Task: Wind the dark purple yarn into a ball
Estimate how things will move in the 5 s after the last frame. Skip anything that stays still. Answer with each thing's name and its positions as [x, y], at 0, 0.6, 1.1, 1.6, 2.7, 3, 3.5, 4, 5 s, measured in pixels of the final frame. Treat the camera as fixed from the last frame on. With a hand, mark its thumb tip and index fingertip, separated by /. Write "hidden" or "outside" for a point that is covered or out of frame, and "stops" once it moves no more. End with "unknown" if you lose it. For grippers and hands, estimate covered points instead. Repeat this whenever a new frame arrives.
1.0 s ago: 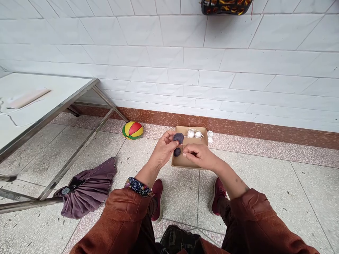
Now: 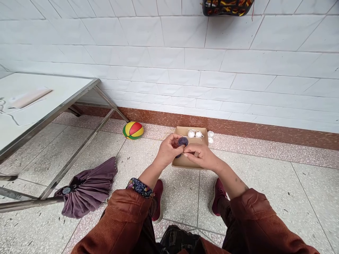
dark purple yarn ball: [183, 142] [186, 144] [185, 144] [185, 143] [184, 144] [188, 150] [187, 146] [183, 146] [183, 170]
left hand: [186, 147]/[183, 140] [186, 149]/[185, 140] [186, 150]/[186, 142] [186, 148]/[185, 139] [189, 148]/[183, 143] [191, 155]/[188, 147] [187, 149]/[186, 142] [187, 151]/[184, 145] [188, 177]/[183, 168]
right hand: [185, 154]/[187, 158] [189, 144]/[188, 147] [189, 149]/[190, 153] [188, 145]/[187, 148] [196, 142]/[196, 147] [193, 138]/[194, 141] [188, 143]/[188, 148] [188, 150]/[188, 153] [185, 172]/[182, 174]

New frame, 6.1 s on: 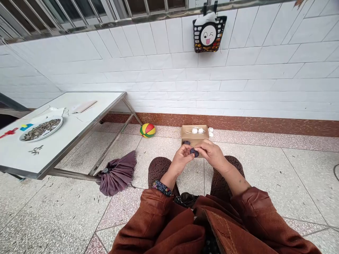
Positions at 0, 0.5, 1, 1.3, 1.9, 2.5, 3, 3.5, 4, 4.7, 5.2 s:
dark purple yarn ball: [194, 152] [191, 139] [195, 146] [196, 148] [195, 151] [189, 151] [196, 159] [188, 152] [193, 158] [194, 162] [193, 157]
left hand: [196, 153]/[192, 149] [192, 138]/[188, 137] [199, 149]/[194, 144] [196, 149]/[193, 143] [199, 155]/[193, 148] [189, 152]/[184, 149] [196, 163]/[192, 152] [189, 154]/[184, 149] [194, 160]/[193, 150] [197, 165]/[195, 158] [192, 161]/[192, 153]
right hand: [196, 147]/[194, 149] [195, 144]/[195, 147] [200, 149]/[197, 152] [199, 143]/[197, 146] [198, 146]/[196, 150] [192, 164]/[191, 167] [197, 149]/[196, 152] [190, 166]/[189, 168] [196, 154]/[194, 157] [195, 153]/[195, 156] [196, 159]/[197, 164]

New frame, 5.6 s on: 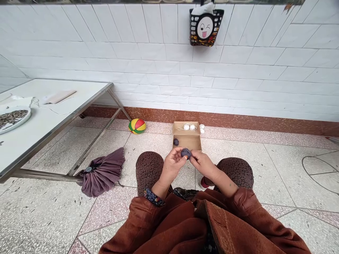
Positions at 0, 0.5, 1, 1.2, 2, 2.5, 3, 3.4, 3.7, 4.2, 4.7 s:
dark purple yarn ball: [186, 153] [189, 161] [179, 152] [181, 154] [180, 153] [185, 158] [183, 156] [184, 161] [181, 155] [190, 166] [180, 155]
left hand: [187, 157]/[184, 150] [190, 165]/[188, 157] [181, 154]/[177, 150] [183, 158]/[179, 151] [183, 157]/[178, 151] [185, 162]/[181, 155] [185, 161]/[180, 153] [185, 165]/[183, 153] [183, 159]/[179, 151] [190, 171]/[188, 161] [181, 158]/[178, 151]
right hand: [190, 158]/[190, 161] [192, 149]/[191, 152] [183, 163]/[184, 167] [185, 163]/[185, 166] [183, 170]/[183, 172] [188, 155]/[187, 159] [184, 168]/[182, 170] [188, 157]/[187, 161] [184, 165]/[185, 170] [189, 152]/[188, 155] [184, 168]/[183, 172]

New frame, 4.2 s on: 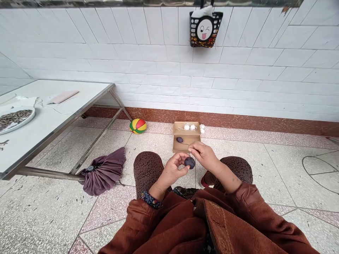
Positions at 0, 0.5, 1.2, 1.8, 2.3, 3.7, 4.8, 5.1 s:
dark purple yarn ball: [190, 163] [180, 153] [187, 162] [182, 156] [187, 161] [182, 158] [188, 163] [185, 160]
left hand: [190, 168]/[188, 158] [182, 156]/[179, 149] [187, 166]/[188, 154] [184, 160]/[183, 151] [189, 166]/[187, 152] [184, 163]/[180, 155] [189, 169]/[185, 152] [186, 165]/[182, 150]
right hand: [189, 149]/[188, 153] [184, 166]/[183, 169] [189, 155]/[188, 159] [185, 170]/[184, 172] [189, 155]/[187, 158] [188, 167]/[186, 169] [190, 157]/[188, 160] [188, 160]/[188, 162]

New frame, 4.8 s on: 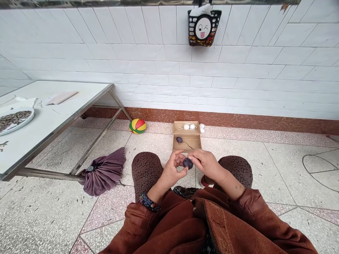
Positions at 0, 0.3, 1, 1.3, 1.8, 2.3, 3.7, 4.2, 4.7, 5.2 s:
dark purple yarn ball: [188, 163] [184, 160] [189, 165] [181, 158] [187, 165] [179, 157] [190, 166] [182, 159] [190, 166] [183, 161]
left hand: [188, 169]/[185, 152] [185, 165]/[181, 149] [188, 171]/[187, 152] [182, 162]/[183, 152] [187, 169]/[186, 151] [179, 161]/[180, 151] [190, 169]/[191, 155] [184, 163]/[183, 153] [192, 171]/[189, 163] [186, 165]/[181, 158]
right hand: [189, 157]/[187, 159] [188, 160]/[187, 162] [190, 154]/[187, 156] [186, 162]/[186, 166] [188, 158]/[187, 161] [185, 165]/[185, 168] [191, 155]/[191, 159] [188, 165]/[187, 169] [189, 156]/[189, 159] [187, 172]/[186, 175]

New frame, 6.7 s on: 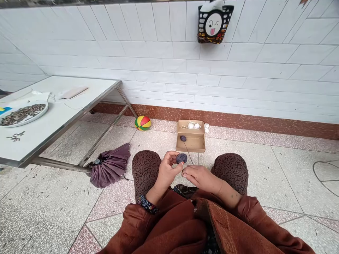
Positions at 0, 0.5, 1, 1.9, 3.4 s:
dark purple yarn ball: [181, 159] [187, 165] [182, 160] [182, 159] [178, 154]
left hand: [183, 163]/[179, 155] [188, 171]/[185, 161] [184, 164]/[179, 157] [183, 164]/[180, 156] [180, 158]/[175, 152]
right hand: [183, 177]/[184, 179] [190, 153]/[188, 156] [185, 172]/[184, 174] [187, 169]/[186, 171] [182, 178]/[184, 181]

